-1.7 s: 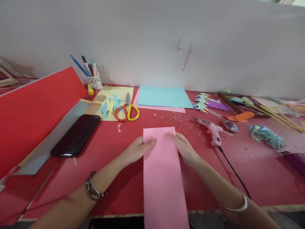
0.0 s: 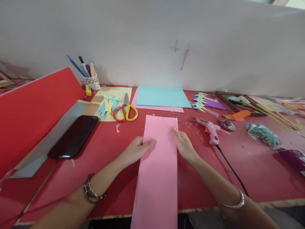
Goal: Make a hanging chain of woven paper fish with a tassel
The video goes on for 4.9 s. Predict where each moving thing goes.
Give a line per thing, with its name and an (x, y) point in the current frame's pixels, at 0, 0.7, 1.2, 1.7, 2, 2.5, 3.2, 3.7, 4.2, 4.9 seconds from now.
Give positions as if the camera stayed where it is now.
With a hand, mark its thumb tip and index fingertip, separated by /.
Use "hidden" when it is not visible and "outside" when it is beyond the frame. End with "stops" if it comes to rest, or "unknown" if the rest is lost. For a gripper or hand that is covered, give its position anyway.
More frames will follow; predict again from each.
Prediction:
folded pink paper sheet: (158, 163) (157, 159) (156, 153) (154, 158) (157, 159) (157, 159) (157, 160) (158, 158) (158, 152) (158, 147)
left hand: (157, 141)/(153, 151) (157, 140)/(144, 148) (157, 140)/(142, 148) (153, 137)/(150, 143) (157, 141)/(147, 151) (158, 141)/(147, 151) (157, 141)/(153, 148) (159, 144)/(148, 152) (157, 143)/(150, 148) (159, 144)/(159, 148)
right hand: (170, 127)/(174, 141) (168, 127)/(170, 142) (171, 127)/(168, 139) (165, 134)/(160, 148) (167, 129)/(168, 142) (169, 128)/(169, 140) (170, 131)/(169, 142) (175, 127)/(174, 139) (175, 126)/(173, 138) (173, 127)/(173, 142)

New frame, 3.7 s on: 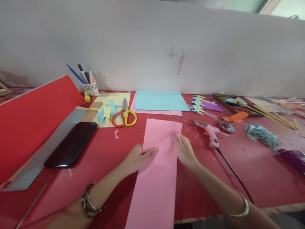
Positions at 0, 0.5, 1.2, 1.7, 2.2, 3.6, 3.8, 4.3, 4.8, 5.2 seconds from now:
folded pink paper sheet: (158, 164) (158, 157) (158, 152) (154, 149) (153, 145) (155, 133) (156, 132) (153, 128) (149, 125) (159, 118)
left hand: (158, 149)/(147, 158) (156, 149)/(150, 153) (158, 149)/(158, 153) (153, 145)/(149, 148) unknown
right hand: (174, 132)/(174, 144) (174, 130)/(173, 142) (171, 131)/(172, 146) (165, 137)/(166, 153) (160, 141)/(164, 157) (165, 137)/(169, 155) (164, 139)/(171, 155) (161, 142)/(166, 159) (158, 145)/(163, 159) (165, 137)/(170, 152)

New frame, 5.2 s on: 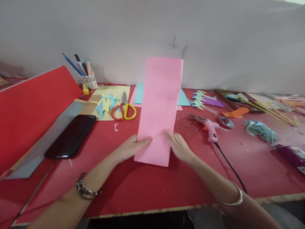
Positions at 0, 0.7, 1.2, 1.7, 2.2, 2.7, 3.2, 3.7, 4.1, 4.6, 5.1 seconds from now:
folded pink paper sheet: (159, 112) (163, 111) (162, 115) (161, 124) (149, 153) (149, 181) (147, 164) (144, 154) (142, 153) stops
left hand: (153, 138)/(154, 139) (154, 141)/(152, 151) (155, 145)/(145, 151) (147, 152)/(134, 159) (114, 175)/(99, 178) (104, 197)/(85, 198) (132, 147)/(130, 151) (131, 140)/(130, 142) (129, 139)/(127, 141) (127, 140)/(129, 138) (134, 190)/(144, 166)
right hand: (164, 131)/(169, 145) (161, 135)/(158, 145) (160, 134)/(159, 144) (170, 124)/(171, 137) (170, 131)/(167, 121) (143, 158)/(145, 159) (140, 146)/(146, 150) (140, 137)/(143, 142) (154, 135)/(157, 142) (157, 135)/(160, 141) (157, 135)/(160, 141)

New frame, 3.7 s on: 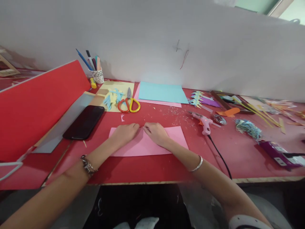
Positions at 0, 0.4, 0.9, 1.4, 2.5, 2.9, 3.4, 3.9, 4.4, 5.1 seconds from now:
folded pink paper sheet: (147, 141) (144, 140) (144, 140) (143, 140) (144, 141) (144, 141) (148, 141) (146, 141) (145, 140) (155, 140)
left hand: (136, 129)/(135, 131) (134, 128)/(132, 130) (132, 128)/(134, 127) (139, 166)/(147, 150) (142, 151)/(148, 139) (132, 155)/(137, 137) (132, 155)/(137, 137) (131, 162)/(135, 137) (140, 155)/(143, 140) (157, 130)/(153, 131)
right hand: (144, 127)/(146, 132) (156, 127)/(158, 132) (158, 127)/(161, 132) (158, 127)/(161, 132) (157, 127)/(159, 132) (153, 130)/(149, 126) (150, 184)/(145, 154) (190, 161)/(183, 150) (163, 148)/(159, 141) (164, 134)/(166, 138)

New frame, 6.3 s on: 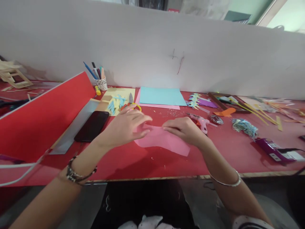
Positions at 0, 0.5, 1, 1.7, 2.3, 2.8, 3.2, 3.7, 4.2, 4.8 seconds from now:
folded pink paper sheet: (155, 137) (154, 159) (157, 134) (153, 141) (157, 155) (159, 155) (143, 151) (155, 153) (148, 152) (139, 149)
left hand: (144, 125)/(145, 124) (150, 146)/(139, 148) (139, 123)/(133, 129) (124, 128)/(112, 134) (140, 138)/(135, 145) (140, 137)/(134, 145) (117, 133)/(117, 138) (134, 137)/(132, 142) (129, 135)/(127, 139) (113, 133)/(112, 135)
right hand: (165, 127)/(164, 131) (157, 143)/(162, 146) (163, 128)/(164, 130) (169, 132)/(176, 136) (149, 137)/(147, 134) (151, 140)/(152, 143) (178, 138)/(179, 141) (150, 139)/(147, 138) (164, 139)/(165, 141) (178, 126)/(173, 127)

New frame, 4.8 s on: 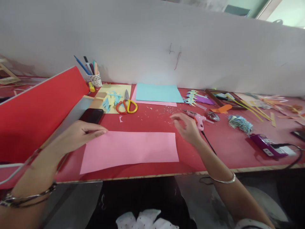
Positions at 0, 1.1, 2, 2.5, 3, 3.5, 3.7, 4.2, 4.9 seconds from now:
folded pink paper sheet: (133, 148) (141, 155) (150, 148) (146, 150) (136, 147) (142, 149) (143, 154) (146, 149) (144, 143)
left hand: (106, 132)/(105, 134) (139, 134)/(135, 140) (149, 140)/(142, 144) (139, 138)/(130, 146) (132, 134)/(123, 141) (144, 135)/(138, 139) (144, 136)/(137, 143) (126, 132)/(122, 139) (144, 133)/(141, 134)
right hand: (173, 124)/(169, 124) (143, 139)/(147, 144) (157, 140)/(160, 145) (171, 140)/(171, 145) (152, 135)/(151, 131) (145, 138)/(149, 142) (145, 140)/(148, 145) (161, 135)/(167, 142) (158, 133)/(158, 138)

